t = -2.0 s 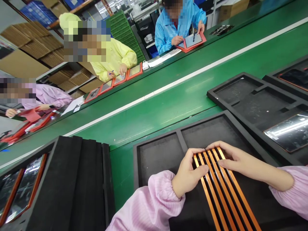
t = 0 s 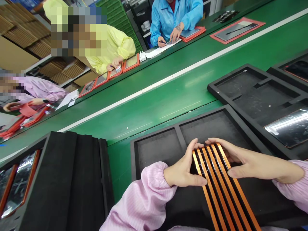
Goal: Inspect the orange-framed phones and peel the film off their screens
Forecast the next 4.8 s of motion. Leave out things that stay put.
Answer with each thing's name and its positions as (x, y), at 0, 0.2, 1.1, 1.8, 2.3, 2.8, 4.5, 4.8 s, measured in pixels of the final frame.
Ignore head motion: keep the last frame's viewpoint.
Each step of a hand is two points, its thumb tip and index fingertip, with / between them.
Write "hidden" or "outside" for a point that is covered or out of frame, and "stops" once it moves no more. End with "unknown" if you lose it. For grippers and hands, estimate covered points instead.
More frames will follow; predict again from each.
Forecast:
orange-framed phone: (206, 194) (206, 194) (209, 197) (211, 193) (213, 194) (231, 189) (181, 197) (179, 200)
orange-framed phone: (213, 192) (213, 193) (215, 196) (218, 192) (219, 193) (244, 184) hidden hidden
orange-framed phone: (219, 191) (219, 192) (222, 195) (224, 192) (226, 194) hidden hidden hidden
orange-framed phone: (226, 191) (226, 191) (228, 193) (229, 183) (238, 182) hidden (223, 205) (223, 205)
orange-framed phone: (232, 189) (233, 190) (235, 192) (240, 193) (260, 207) hidden (211, 166) (211, 166)
orange-framed phone: (239, 188) (239, 189) (242, 191) (248, 191) (273, 213) hidden (224, 165) (224, 165)
left hand: (209, 188)/(196, 136) (209, 186)/(197, 136) (220, 180)/(197, 137) (216, 168)/(204, 147) (213, 162)/(210, 154) (215, 167)/(185, 130) (181, 210)/(181, 177) (175, 204)/(183, 169)
right hand: (225, 173)/(205, 139) (225, 173)/(205, 139) (217, 170)/(206, 136) (217, 166)/(209, 142) (224, 169)/(221, 144) (226, 173)/(222, 133) unknown

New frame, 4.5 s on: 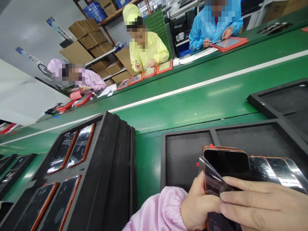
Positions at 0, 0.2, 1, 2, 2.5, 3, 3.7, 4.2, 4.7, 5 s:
orange-framed phone: (230, 196) (229, 198) (216, 183) (182, 148) (186, 146) stops
orange-framed phone: hidden hidden (185, 159) (199, 228) outside (245, 216) (233, 217) (228, 192) (219, 184) (210, 158)
orange-framed phone: hidden hidden (165, 192) outside hidden hidden (203, 200) (187, 188) (173, 200) (141, 209)
left hand: (231, 209)/(227, 178) (228, 199)/(227, 170) (199, 171)/(201, 161) outside/(189, 197) outside/(201, 169) (233, 222)/(220, 223) (216, 215)/(193, 200) (211, 178)/(191, 148) (205, 174)/(190, 149) (147, 175)/(139, 162)

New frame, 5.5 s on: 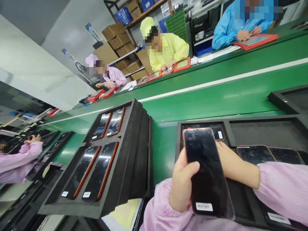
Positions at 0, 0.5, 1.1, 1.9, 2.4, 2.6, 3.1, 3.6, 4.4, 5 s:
orange-framed phone: (214, 144) (206, 150) stops
orange-framed phone: (208, 173) hidden hidden (225, 148) (212, 179) (219, 181) stops
orange-framed phone: (265, 183) (265, 183) (265, 183) (265, 183) (265, 183) (265, 183) (271, 184) (281, 178) (258, 169) (251, 166)
orange-framed phone: (286, 157) (286, 157) (286, 157) (286, 157) (286, 157) (286, 157) outside (301, 167) (273, 121) hidden
orange-framed phone: hidden hidden hidden outside outside outside outside (302, 175) (256, 130) hidden
left hand: (200, 162)/(196, 142) (249, 184)/(231, 143) (223, 162)/(204, 161) (223, 152)/(221, 142) (172, 151)/(155, 136) (193, 157)/(195, 147) (273, 217)/(291, 205) (276, 175)/(242, 136) (249, 177)/(229, 143) (234, 149)/(235, 143)
right hand: (207, 158)/(202, 155) (267, 145)/(264, 152) (273, 151)/(260, 150) (235, 142)/(239, 150) (217, 177)/(208, 171) (231, 171)/(219, 161) (269, 156)/(281, 146) (278, 153)/(270, 136) (289, 199)/(272, 191) (249, 148)/(254, 153)

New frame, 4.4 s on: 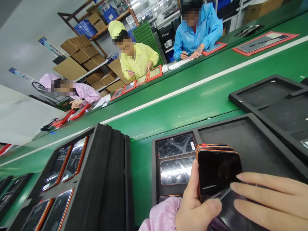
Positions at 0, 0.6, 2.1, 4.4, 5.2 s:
orange-framed phone: (222, 192) (217, 187) (227, 132) (224, 134) (224, 134)
orange-framed phone: (219, 148) hidden (205, 182) (248, 165) (235, 164)
orange-framed phone: (217, 144) hidden hidden (185, 175) (219, 203)
left hand: (217, 204)/(199, 159) (200, 171)/(202, 161) (196, 170)/(194, 155) (176, 167)/(170, 153) (223, 200)/(218, 170)
right hand: (250, 229)/(236, 221) (213, 165)/(220, 169) (231, 140)/(221, 136) (232, 153)/(223, 149) (213, 150)/(208, 149)

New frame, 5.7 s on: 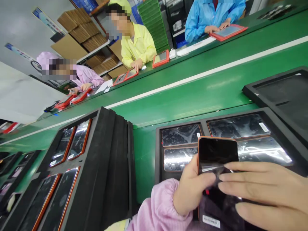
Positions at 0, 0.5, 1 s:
left hand: (218, 174)/(213, 156) (213, 164)/(214, 156) (221, 168)/(220, 162)
right hand: (245, 216)/(231, 224) (238, 165)/(214, 179) (218, 154)/(225, 157)

